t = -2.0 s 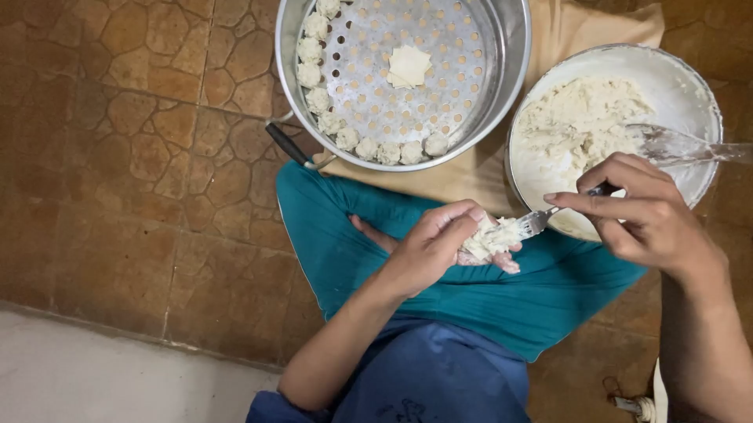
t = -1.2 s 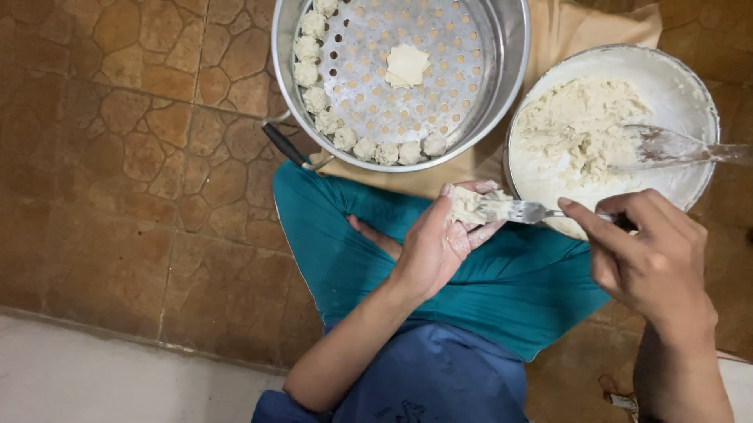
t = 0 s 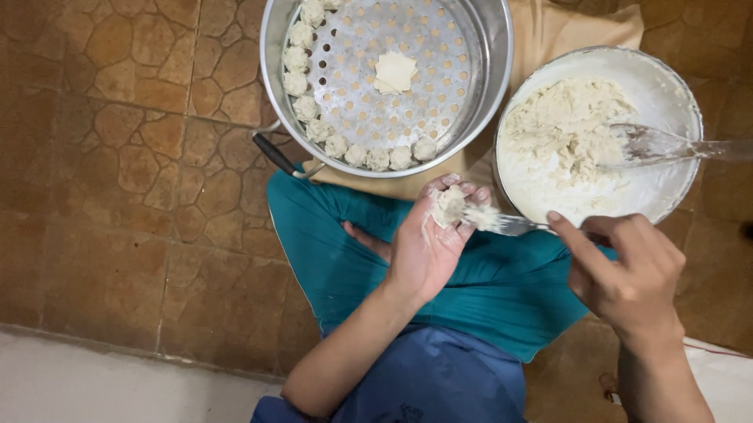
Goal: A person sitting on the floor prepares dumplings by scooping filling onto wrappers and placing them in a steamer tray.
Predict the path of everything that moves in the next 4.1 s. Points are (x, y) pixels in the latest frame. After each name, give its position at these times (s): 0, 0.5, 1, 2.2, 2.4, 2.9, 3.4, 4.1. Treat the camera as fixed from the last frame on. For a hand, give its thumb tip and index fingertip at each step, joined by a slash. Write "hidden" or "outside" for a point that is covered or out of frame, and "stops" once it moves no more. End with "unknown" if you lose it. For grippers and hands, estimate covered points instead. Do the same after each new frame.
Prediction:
metal fork: (539, 227) (529, 224) (539, 215) (521, 212) (537, 220) (528, 220) (525, 225) (537, 222)
left hand: (435, 194)/(453, 178) (429, 195)/(453, 176) (428, 197)/(453, 180) (439, 186)/(464, 164) (437, 192)/(450, 172) (436, 192)/(454, 169) (421, 192)/(454, 171) (403, 189)/(459, 163)
right hand: (585, 233)/(556, 214) (574, 247)/(545, 220) (584, 233)/(555, 208) (567, 218)/(532, 202) (589, 231)/(550, 210) (569, 226)/(540, 206) (575, 237)/(538, 210) (580, 233)/(552, 209)

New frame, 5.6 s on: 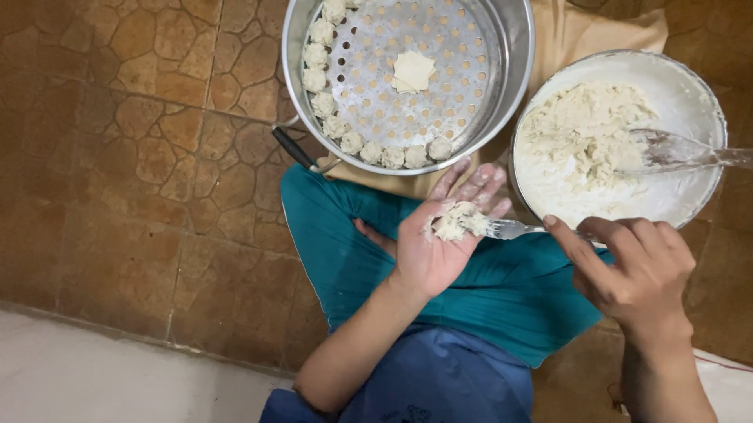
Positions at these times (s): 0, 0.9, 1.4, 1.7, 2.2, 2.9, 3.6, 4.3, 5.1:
metal fork: (541, 229) (534, 234) (537, 230) (530, 233) (559, 230) (627, 163) (594, 158) (569, 219) (528, 225)
dumpling wrapper with filling: (453, 222) (444, 217) (441, 222) (445, 221) (441, 216) (438, 211) (440, 213) (443, 213) (447, 223)
left hand: (446, 203)/(465, 159) (435, 197)/(457, 180) (441, 197)/(452, 180) (436, 196)/(456, 185) (412, 176)/(455, 175) (404, 173)/(451, 176) (416, 177)/(452, 177) (423, 173)/(467, 168) (431, 190)/(462, 180)
right hand: (586, 235)/(555, 216) (582, 246)/(548, 221) (589, 237)/(555, 219) (578, 242)/(541, 219) (613, 241)/(586, 231) (650, 174)/(647, 163) (615, 165)/(607, 156) (613, 238)/(592, 222) (571, 237)/(536, 216)

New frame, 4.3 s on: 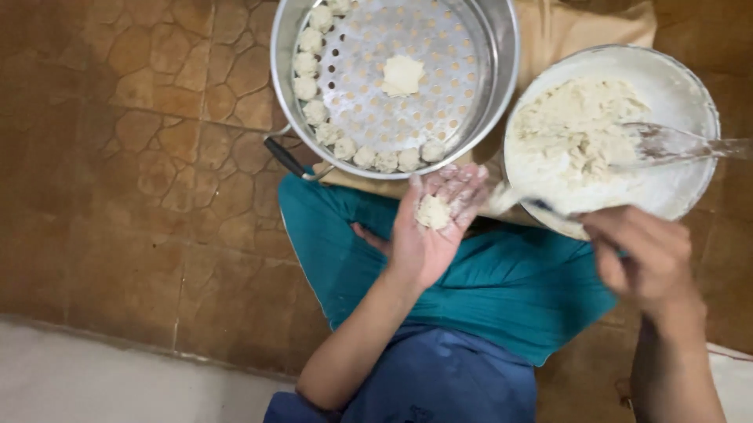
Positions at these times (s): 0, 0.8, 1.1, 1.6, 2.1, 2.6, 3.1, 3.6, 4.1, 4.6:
metal fork: (559, 215) (519, 222) (520, 221) (542, 216) (553, 212) (588, 207) (561, 215) (545, 221) (539, 225) (530, 220)
dumpling wrapper with filling: (433, 213) (438, 222) (439, 225) (459, 230) (478, 240) (475, 235) (464, 212) (457, 211) (443, 214) (442, 223)
left hand: (412, 174)/(455, 168) (420, 190)/(451, 179) (416, 191)/(461, 182) (436, 188)/(484, 186) (462, 222)/(500, 223) (462, 216)/(493, 227) (448, 203)/(483, 180) (425, 204)/(466, 173) (428, 190)/(444, 172) (439, 200)/(450, 174)
right hand: (603, 232)/(581, 217) (561, 232)/(525, 213) (562, 229)/(528, 210) (585, 219)/(556, 206) (596, 219)/(559, 208) (643, 210)/(600, 194) (614, 230)/(575, 203) (594, 237)/(559, 209) (586, 235)/(553, 213) (582, 233)/(544, 208)

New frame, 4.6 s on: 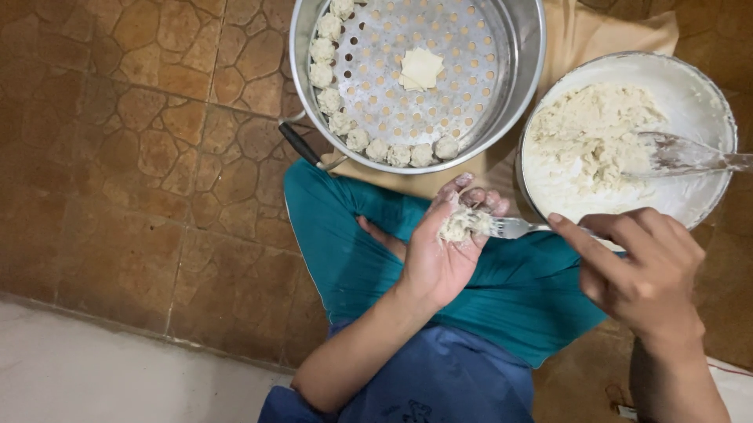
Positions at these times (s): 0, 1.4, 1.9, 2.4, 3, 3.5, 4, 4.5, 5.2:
metal fork: (544, 227) (562, 242) (554, 233) (553, 238) (628, 169) (583, 154) (610, 166) (560, 221) (549, 223)
dumpling wrapper with filling: (455, 226) (456, 220) (456, 227) (455, 225) (446, 213) (451, 216) (452, 212) (461, 216) (464, 230)
left hand: (453, 202)/(466, 175) (439, 194)/(455, 176) (449, 191)/(475, 171) (449, 194)/(468, 179) (421, 184)/(465, 178) (428, 180)/(466, 179) (439, 184)/(476, 163) (442, 180)/(495, 170) (455, 195)/(500, 189)
right hand: (596, 243)/(559, 216) (617, 258)/(582, 231) (600, 247)/(568, 222) (608, 254)/(571, 227) (653, 184)/(646, 174) (603, 170)/(595, 160) (631, 180)/(621, 161) (605, 252)/(575, 226) (588, 236)/(552, 213)

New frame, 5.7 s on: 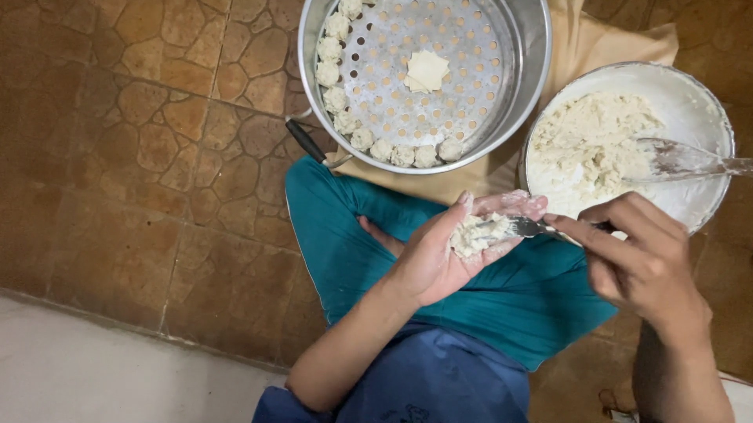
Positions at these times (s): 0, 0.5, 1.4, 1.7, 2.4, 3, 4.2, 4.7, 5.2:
metal fork: (553, 229) (552, 219) (583, 221) (589, 225) (559, 221) (546, 241) (561, 257) (536, 256) (549, 249)
dumpling wrapper with filling: (471, 235) (471, 217) (481, 246) (475, 231) (469, 218) (464, 211) (452, 224) (450, 223) (453, 229)
left hand: (472, 199)/(524, 196) (435, 185)/(489, 190) (478, 205)/(507, 255) (459, 191)/(499, 220) (451, 188)/(487, 194) (421, 185)/(486, 176) (421, 184)/(462, 188) (411, 187)/(463, 191) (455, 198)/(472, 169)
right hand: (600, 243)/(556, 218) (604, 240)/(561, 214) (635, 227)/(595, 206) (631, 243)/(599, 212) (609, 242)/(566, 213) (590, 262)/(556, 229) (608, 277)/(568, 248) (582, 274)/(542, 241) (604, 261)/(563, 236)

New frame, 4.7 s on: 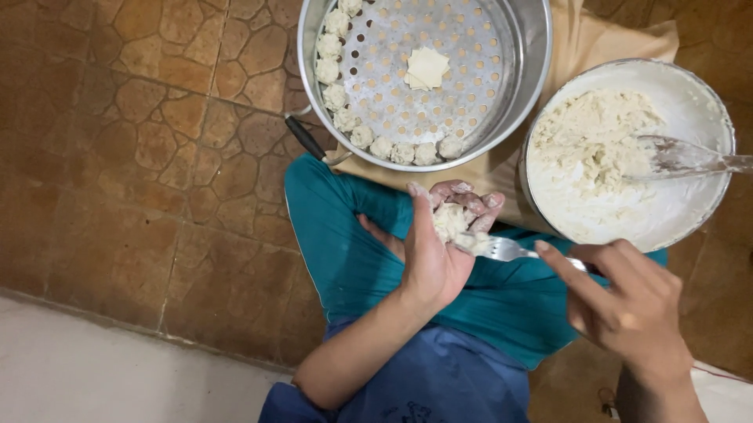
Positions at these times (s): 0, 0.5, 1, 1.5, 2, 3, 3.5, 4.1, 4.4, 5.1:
metal fork: (537, 255) (550, 249) (540, 250) (547, 247) (538, 251) (556, 244) (573, 259) (555, 245) (570, 253) (560, 262)
dumpling wrapper with filling: (451, 222) (453, 229) (462, 235) (459, 233) (462, 238) (460, 227) (458, 229) (462, 230) (454, 231) (453, 238)
left hand: (411, 186)/(464, 190) (455, 197)/(472, 168) (449, 198)/(474, 182) (439, 192)/(474, 185) (434, 191)/(478, 190) (450, 195)/(483, 164) (455, 200)/(474, 176) (412, 193)/(466, 171) (451, 196)/(462, 165) (444, 199)/(454, 179)
right hand: (583, 274)/(543, 240) (606, 260)/(564, 236) (593, 270)/(551, 237) (597, 265)/(561, 237) (589, 264)/(554, 242) (605, 264)/(574, 237) (610, 285)/(588, 253) (602, 267)/(571, 239) (610, 278)/(581, 246) (608, 292)/(572, 255)

